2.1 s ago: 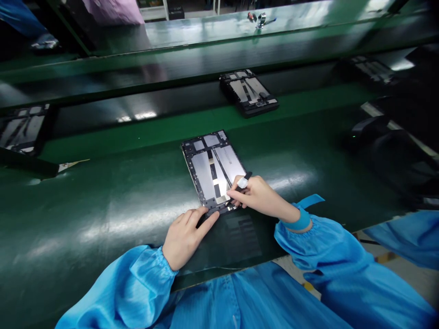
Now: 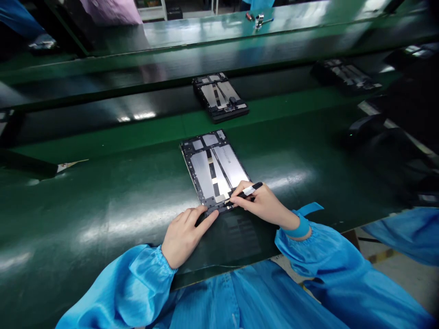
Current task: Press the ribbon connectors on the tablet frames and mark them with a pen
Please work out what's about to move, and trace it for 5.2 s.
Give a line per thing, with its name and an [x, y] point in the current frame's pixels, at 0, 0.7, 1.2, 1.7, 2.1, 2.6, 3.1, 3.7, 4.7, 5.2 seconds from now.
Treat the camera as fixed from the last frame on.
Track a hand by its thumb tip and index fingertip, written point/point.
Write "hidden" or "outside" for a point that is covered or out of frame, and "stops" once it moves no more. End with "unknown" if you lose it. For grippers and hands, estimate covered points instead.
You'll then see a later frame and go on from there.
black pen-like tool with white label: [245, 193] [262, 195] [270, 199] [243, 209] [256, 199] [223, 182] [222, 182] [229, 178] [239, 183] [238, 182]
left hand: [204, 222]/[215, 211] [202, 222]/[214, 213] [213, 218]/[212, 216] [221, 245]/[231, 236] [221, 244]/[231, 236] [206, 223]/[211, 217] [205, 223]/[210, 217] [203, 225]/[214, 214] [203, 223]/[216, 211] [212, 220]/[222, 208]
right hand: [230, 198]/[233, 202] [246, 195]/[242, 192] [254, 201]/[251, 204] [231, 216]/[236, 217] [238, 205]/[243, 208] [209, 197]/[217, 196] [208, 198]/[216, 197] [215, 190]/[222, 189] [224, 192]/[231, 192] [227, 190]/[232, 192]

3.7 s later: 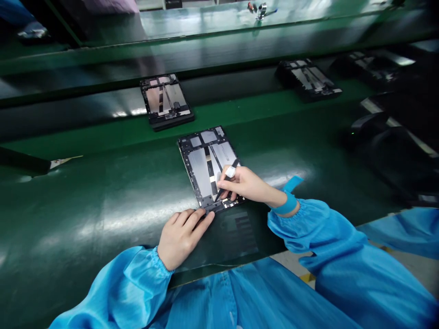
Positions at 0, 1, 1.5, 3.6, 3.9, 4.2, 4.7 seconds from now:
black pen-like tool with white label: [228, 176] [238, 182] [237, 181] [235, 176] [239, 178] [251, 186] [219, 204]
open tablet frame: [166, 101] [166, 101] [166, 101] [197, 164] [203, 166] [208, 170] [209, 168]
left hand: [200, 224]/[212, 213] [201, 222]/[214, 210] [210, 219]/[220, 206] [176, 162]/[170, 153] [186, 202]/[178, 181] [191, 214]/[187, 194] [200, 208]/[202, 208]
right hand: [213, 188]/[220, 188] [223, 190]/[230, 191] [226, 189]/[231, 191] [223, 197]/[227, 157] [227, 201]/[229, 164] [242, 197]/[240, 172] [209, 202]/[202, 198]

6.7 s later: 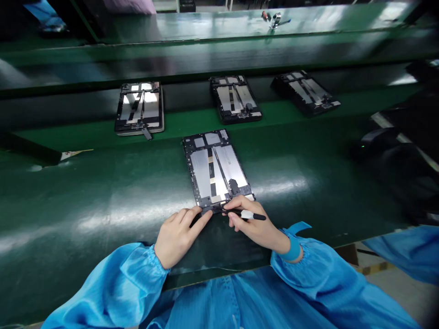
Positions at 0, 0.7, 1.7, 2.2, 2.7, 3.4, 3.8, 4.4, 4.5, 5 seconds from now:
black pen-like tool with white label: [244, 214] [248, 209] [252, 207] [261, 210] [251, 216] [222, 182] [221, 183] [232, 179] [237, 183] [237, 184]
left hand: [198, 222]/[210, 211] [197, 222]/[209, 212] [198, 222]/[209, 214] [221, 238]/[225, 232] [225, 248]/[238, 243] [200, 222]/[205, 217] [201, 221]/[205, 216] [197, 222]/[209, 213] stops
right hand: [228, 213]/[225, 210] [233, 208]/[231, 209] [236, 206]/[232, 205] [244, 216]/[248, 220] [237, 226]/[242, 226] [208, 195]/[214, 195] [208, 195]/[214, 194] [217, 189]/[223, 189] [222, 190]/[228, 191] [220, 194]/[229, 194]

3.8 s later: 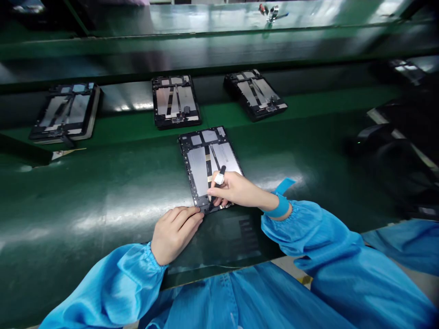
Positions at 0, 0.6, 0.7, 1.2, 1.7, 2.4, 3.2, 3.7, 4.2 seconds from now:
black pen-like tool with white label: [218, 181] [229, 177] [235, 181] [235, 183] [233, 182] [237, 167] [254, 169] [256, 163] [253, 179]
open tablet frame: [211, 168] [211, 168] [211, 168] [211, 168] [211, 168] [211, 165] [165, 93] stops
open tablet frame: [176, 101] [176, 101] [176, 101] [176, 101] [176, 101] [176, 101] [119, 104] [115, 140] [221, 175]
left hand: [198, 220]/[203, 215] [194, 221]/[207, 212] [194, 221]/[207, 212] [197, 220]/[207, 212] [198, 219]/[212, 208] [207, 207]/[210, 192] [105, 107]/[95, 106] [81, 138]/[79, 134] [190, 190]/[186, 172]
right hand: [205, 194]/[211, 193] [214, 188]/[221, 188] [219, 188]/[226, 189] [218, 193]/[227, 192] [220, 190]/[226, 192] [229, 162]/[232, 167] [240, 166]/[236, 166] [246, 159]/[235, 156] [247, 180]/[242, 164]

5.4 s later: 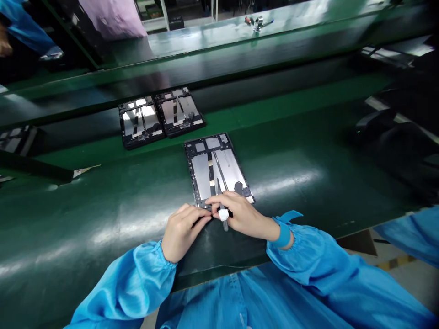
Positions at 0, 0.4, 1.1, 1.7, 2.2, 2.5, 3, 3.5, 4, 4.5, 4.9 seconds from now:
black pen-like tool with white label: [224, 215] [221, 214] [223, 214] [247, 206] [240, 210] [248, 208] [237, 217] [261, 213] [253, 219] [252, 186] [219, 184]
left hand: [209, 217]/[211, 216] [205, 219]/[208, 215] [196, 225]/[208, 216] [202, 223]/[210, 213] [202, 223]/[211, 213] [201, 223]/[211, 213] [199, 225]/[210, 216] [219, 250]/[232, 241] [226, 255]/[240, 247] [215, 240]/[226, 232] [200, 225]/[205, 219]
right hand: [221, 211]/[205, 205] [225, 211]/[205, 203] [225, 210]/[205, 203] [229, 207]/[221, 204] [224, 209]/[221, 210] [233, 206]/[230, 209] [225, 218]/[218, 218] [245, 221]/[244, 221] [241, 229]/[243, 229] [233, 197]/[240, 197] [205, 198]/[212, 199]

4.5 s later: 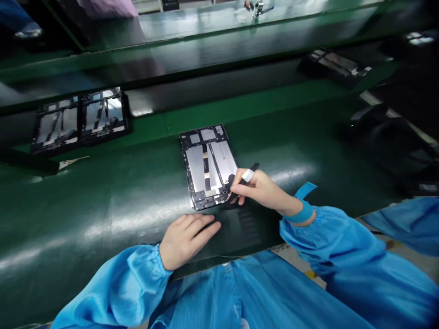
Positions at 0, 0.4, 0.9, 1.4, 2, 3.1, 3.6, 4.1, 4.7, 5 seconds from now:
black pen-like tool with white label: [245, 178] [213, 177] [211, 176] [210, 176] [211, 176] [225, 177] [227, 177] [227, 177] [262, 155] [258, 161]
open tablet frame: [209, 166] [209, 166] [209, 166] [209, 166] [209, 166] [209, 166] [209, 166] [209, 166] [203, 138] [183, 104]
left hand: [208, 232]/[218, 224] [193, 217]/[199, 211] [193, 218]/[199, 211] [193, 218]/[199, 211] [193, 217]/[199, 211] [192, 217]/[203, 209] [194, 217]/[206, 208] [198, 215]/[209, 204] [205, 167]/[207, 157] [168, 117]/[162, 109]
right hand: [227, 190]/[234, 190] [199, 191]/[206, 192] [198, 191]/[204, 190] [196, 193]/[205, 191] [199, 191]/[204, 190] [213, 186]/[217, 189] [214, 187]/[219, 190] [215, 185]/[220, 190] [247, 150]/[245, 146] [241, 156]/[241, 153]

